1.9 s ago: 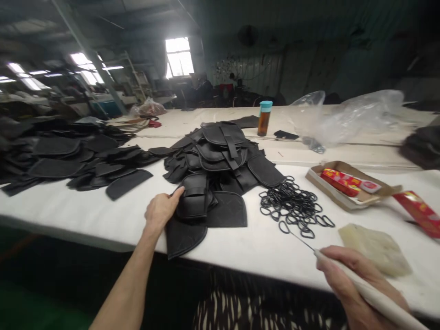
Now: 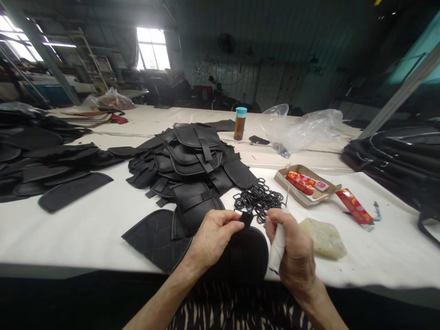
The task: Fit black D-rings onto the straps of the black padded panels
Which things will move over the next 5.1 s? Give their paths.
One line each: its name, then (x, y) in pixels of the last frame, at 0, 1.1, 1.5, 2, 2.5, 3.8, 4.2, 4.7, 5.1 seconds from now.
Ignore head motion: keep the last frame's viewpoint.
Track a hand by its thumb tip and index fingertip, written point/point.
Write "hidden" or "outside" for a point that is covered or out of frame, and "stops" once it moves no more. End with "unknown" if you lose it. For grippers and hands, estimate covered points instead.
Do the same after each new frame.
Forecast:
awl with white wrapped handle: (278, 242) (270, 249) (271, 241) (251, 292) (265, 309) (253, 297) (261, 275) (265, 270) (265, 271)
black padded panel with strap: (239, 254) (242, 261) (246, 259) (234, 248) (234, 253) (232, 259) stops
black D-ring: (265, 220) (245, 229) (245, 227) (227, 265) (230, 283) hidden (233, 289) stops
left hand: (245, 224)/(246, 235) (243, 226)/(245, 225) (236, 230)/(239, 223) (229, 240)/(242, 257) (237, 250)/(247, 264) (239, 264)/(241, 289) (235, 263)/(248, 273) (234, 263)/(244, 269) (234, 261)/(242, 271)
right hand: (272, 227)/(265, 224) (254, 232)/(256, 224) (250, 226)/(256, 224) (240, 276)/(233, 287) (243, 287)/(244, 294) (245, 270)/(242, 276) (250, 256)/(253, 255) (247, 249)/(256, 252) (247, 249)/(256, 253)

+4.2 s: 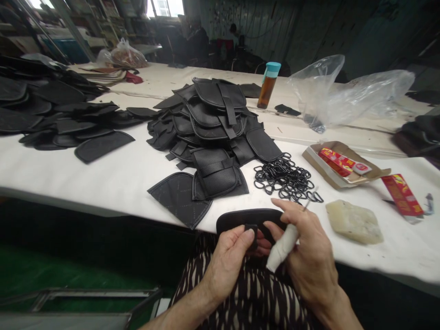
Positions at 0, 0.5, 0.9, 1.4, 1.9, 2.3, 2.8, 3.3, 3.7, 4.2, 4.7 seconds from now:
awl with white wrapped handle: (284, 244) (288, 240) (289, 241) (288, 240) (288, 238) (290, 235) (338, 283) outside outside (430, 245) (390, 256)
black padded panel with strap: (251, 225) (250, 226) (252, 226) (252, 224) (252, 223) (253, 221) (253, 222) (258, 201) (255, 202) (256, 202) (259, 209)
black D-ring: (252, 250) (251, 251) (251, 251) (250, 250) (251, 248) (249, 244) (247, 244) (254, 218) (253, 219) (254, 219) (257, 226)
left hand: (255, 228)/(268, 239) (254, 229)/(263, 235) (253, 227)/(261, 237) (253, 225)/(262, 237) (254, 226)/(262, 236) (253, 222)/(259, 231) (251, 221)/(255, 228) (255, 208)/(262, 209) (256, 210)/(262, 209) (254, 209)/(263, 209) (255, 212)/(265, 215)
right hand: (272, 225)/(276, 224) (269, 218)/(279, 222) (269, 218)/(280, 223) (270, 217)/(281, 224) (270, 216)/(280, 221) (272, 213)/(281, 218) (300, 265)/(318, 262) (421, 240)/(402, 242) (400, 221)/(398, 239) (388, 216)/(388, 234) (352, 228)/(344, 241)

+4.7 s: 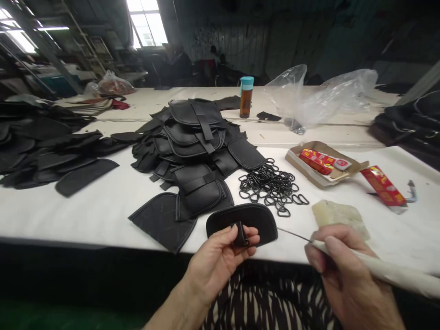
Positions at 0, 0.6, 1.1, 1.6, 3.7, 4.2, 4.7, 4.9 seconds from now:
awl with white wrapped handle: (364, 263) (302, 251) (293, 266) (317, 284) hidden hidden (225, 308) (205, 295)
black padded panel with strap: (241, 225) (243, 225) (245, 225) (246, 225) (71, 157) stops
black padded panel with strap: hidden hidden hidden hidden (193, 214) (161, 175) (174, 183) (177, 168)
black padded panel with strap: (200, 188) (200, 188) (200, 188) (200, 188) (200, 188) (195, 185) (214, 175) (214, 175)
black quilted padded panel: hidden hidden hidden hidden hidden hidden (159, 209) (175, 204)
left hand: (239, 227)/(248, 230) (239, 230)/(249, 232) (237, 226)/(247, 232) (235, 227)/(243, 234) (187, 207)/(186, 207) (140, 171)/(132, 171) (161, 195)/(156, 195) (164, 178)/(165, 174)
right hand: (326, 236)/(323, 250) (268, 229)/(269, 245) (257, 250)/(258, 254) (275, 255)/(278, 256) unknown

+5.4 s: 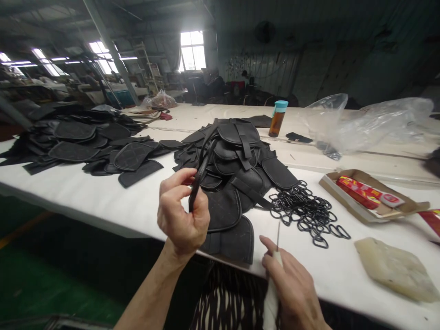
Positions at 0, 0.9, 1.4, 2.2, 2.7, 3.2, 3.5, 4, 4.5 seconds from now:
awl with white wrapped handle: (274, 286) (348, 318) (341, 258) (370, 259) (314, 263) (312, 264) (310, 276) (328, 262) (332, 310)
black padded panel with strap: (203, 165) (313, 281) (318, 276) (294, 274) (293, 275) (291, 272) (287, 274) (297, 276) (289, 244)
black D-ring: hidden hidden hidden (344, 231) (301, 232) (297, 233) (293, 243) (298, 243) (292, 256)
left hand: (202, 193)/(197, 196) (312, 261)/(324, 260) (301, 239)/(303, 238) (290, 234)/(289, 247) (291, 242)/(291, 256) (290, 239)/(291, 226) (289, 241)/(292, 232) (292, 242)/(295, 239) (279, 239)/(299, 266)
right hand: (272, 264)/(261, 263) (317, 275)/(329, 292) (339, 249)/(331, 246) (350, 235)/(356, 240) (318, 241)/(307, 244) (309, 249)/(300, 249) (306, 255)/(298, 257) (302, 241)/(315, 245) (308, 266)/(309, 271)

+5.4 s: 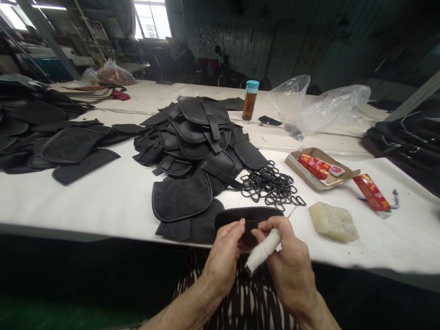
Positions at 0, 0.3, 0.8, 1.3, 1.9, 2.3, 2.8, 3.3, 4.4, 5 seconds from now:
awl with white wrapped handle: (265, 249) (265, 244) (264, 243) (268, 249) (290, 234) (293, 238) (292, 217) (396, 261) (389, 239) (372, 247)
black padded panel with strap: (249, 223) (246, 219) (245, 219) (246, 219) (250, 226) (252, 227) (254, 211) (263, 213) (263, 208) (265, 214)
black D-ring: hidden hidden hidden hidden (249, 254) (249, 255) (251, 232) (258, 230) (260, 225) (264, 229)
left hand: (245, 218)/(247, 225) (256, 226)/(260, 238) (254, 224)/(260, 236) (250, 219)/(258, 233) (253, 229)/(259, 239) (255, 230)/(261, 239) (256, 212)/(260, 218) (265, 211)/(268, 218) (261, 213)/(269, 213) (263, 212)/(272, 217)
right hand: (261, 232)/(263, 232) (262, 229)/(264, 232) (260, 228)/(264, 233) (264, 231)/(266, 234) (273, 215)/(281, 218) (277, 215)/(287, 220) (279, 201)/(286, 205) (364, 242)/(339, 230) (353, 215)/(357, 231) (334, 225)/(330, 241)

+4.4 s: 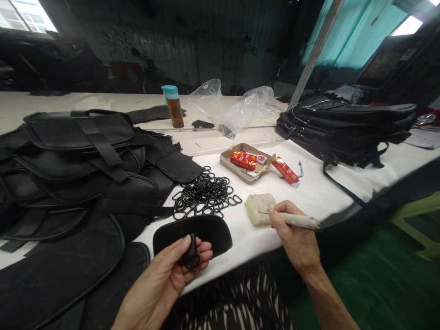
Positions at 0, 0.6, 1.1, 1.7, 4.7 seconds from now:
awl with white wrapped handle: (294, 220) (278, 244) (247, 249) (236, 259) (241, 251)
black padded panel with strap: (192, 237) (181, 251) (171, 254) (162, 261) hidden
black quilted padded panel: (62, 266) (62, 266) (62, 266) (62, 266) (69, 307)
black D-ring: (191, 261) (193, 267) (191, 267) (185, 271) hidden
left hand: (193, 243)/(199, 241) (191, 244)/(201, 246) (187, 248)/(201, 248) (187, 247)/(196, 253) outside
right hand: (269, 208)/(276, 221) (249, 234)/(252, 250) (216, 241)/(222, 251) (202, 252)/(209, 255) (223, 233)/(222, 230)

